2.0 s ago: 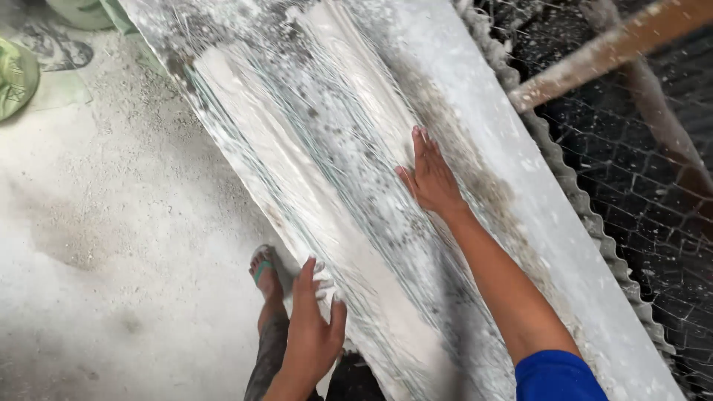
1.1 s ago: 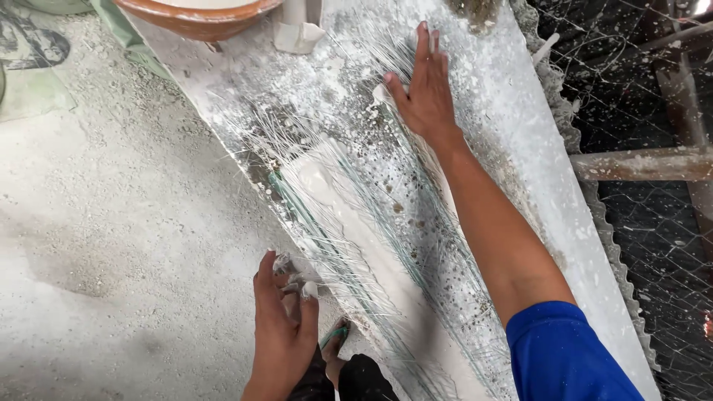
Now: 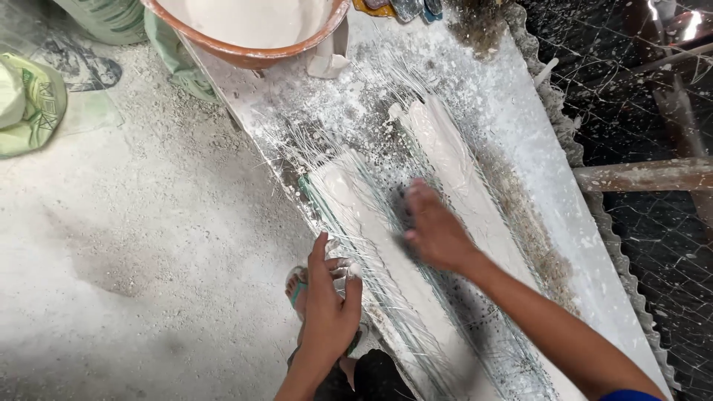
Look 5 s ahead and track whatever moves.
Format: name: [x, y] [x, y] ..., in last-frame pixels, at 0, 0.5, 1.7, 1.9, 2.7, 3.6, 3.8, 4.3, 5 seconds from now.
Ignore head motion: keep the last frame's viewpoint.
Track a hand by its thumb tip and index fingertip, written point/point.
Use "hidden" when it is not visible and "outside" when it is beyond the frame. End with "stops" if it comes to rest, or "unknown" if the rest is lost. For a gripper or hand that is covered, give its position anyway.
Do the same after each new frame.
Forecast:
left hand: [352, 281]/[322, 236] [325, 311]/[291, 269] outside outside outside outside outside outside outside
right hand: [405, 229]/[411, 186] [326, 206]/[333, 159] outside outside outside outside outside outside outside

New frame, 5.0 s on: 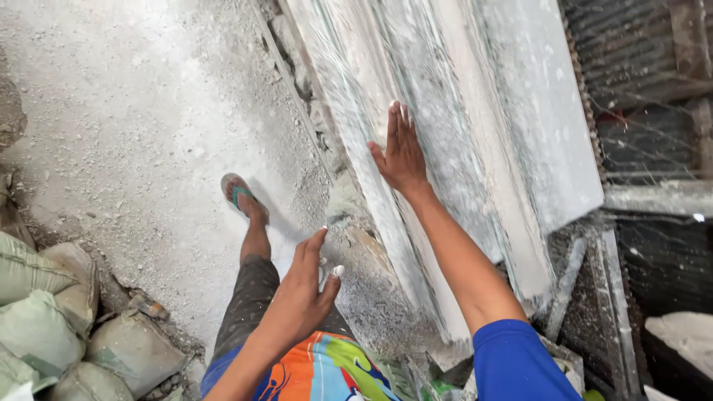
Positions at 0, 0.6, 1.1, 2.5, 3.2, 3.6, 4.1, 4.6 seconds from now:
left hand: [334, 278]/[323, 230] [268, 40]/outside outside unknown
right hand: [370, 144]/[393, 109] outside outside unknown

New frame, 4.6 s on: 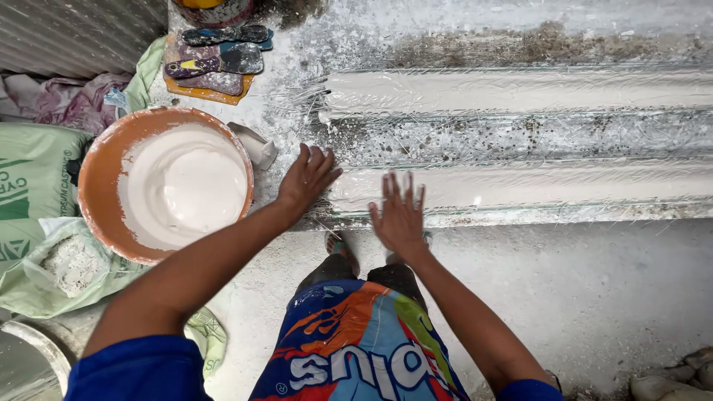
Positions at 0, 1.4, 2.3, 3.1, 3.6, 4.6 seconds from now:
left hand: [317, 183]/[337, 171] [588, 176]/[603, 172] outside outside outside outside
right hand: [372, 202]/[386, 176] [596, 202]/[614, 185] outside outside outside outside

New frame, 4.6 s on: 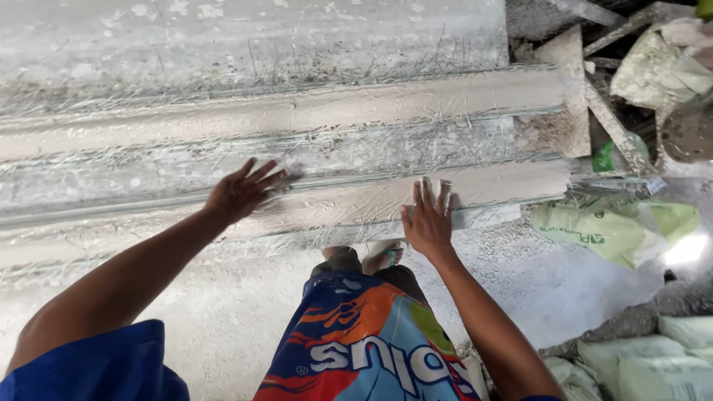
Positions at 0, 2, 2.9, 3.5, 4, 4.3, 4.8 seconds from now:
left hand: [263, 198]/[271, 192] [498, 189]/[511, 173] [571, 223]/[572, 194] [589, 191]/[592, 184] [561, 195]/[555, 193] [588, 208]/[574, 196] [599, 201]/[596, 200]
right hand: [403, 209]/[416, 182] [550, 188]/[554, 172] [571, 183]/[570, 181] [623, 187]/[615, 190] [594, 194]/[586, 174] [589, 178]/[586, 180] [578, 167]/[585, 151]

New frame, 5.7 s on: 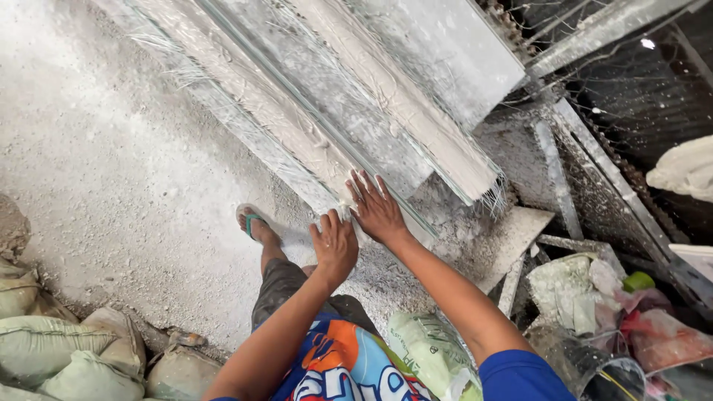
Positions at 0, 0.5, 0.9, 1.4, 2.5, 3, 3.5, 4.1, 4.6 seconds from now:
left hand: [345, 235]/[346, 237] [258, 119]/[261, 119] [173, 3]/[179, 15] outside [212, 45]/[218, 54] outside outside outside outside
right hand: [350, 210]/[348, 181] [264, 100]/[255, 62] outside outside [278, 59]/[262, 21] outside outside outside outside

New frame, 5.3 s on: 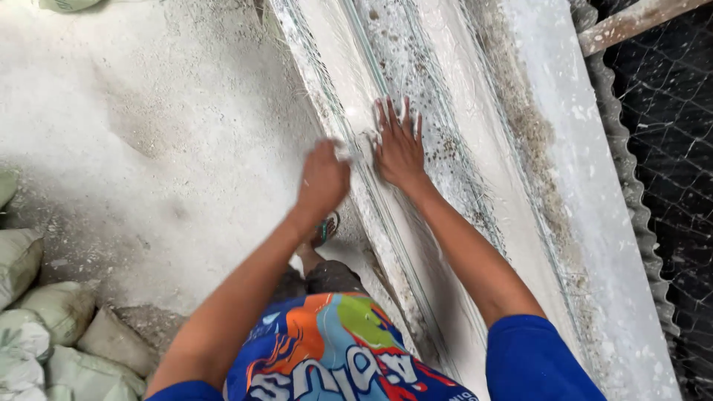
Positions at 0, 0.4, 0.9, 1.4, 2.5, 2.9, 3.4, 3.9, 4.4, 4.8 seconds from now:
left hand: [347, 163]/[346, 164] [364, 201]/[358, 198] [319, 90]/[316, 89] outside outside outside outside outside outside [451, 54]/[452, 70]
right hand: [379, 145]/[380, 105] [391, 224]/[403, 190] [332, 80]/[336, 40] outside [457, 159]/[449, 166] [506, 79]/[495, 85] [480, 103]/[478, 105] outside [436, 89]/[454, 107] [439, 115]/[469, 122]

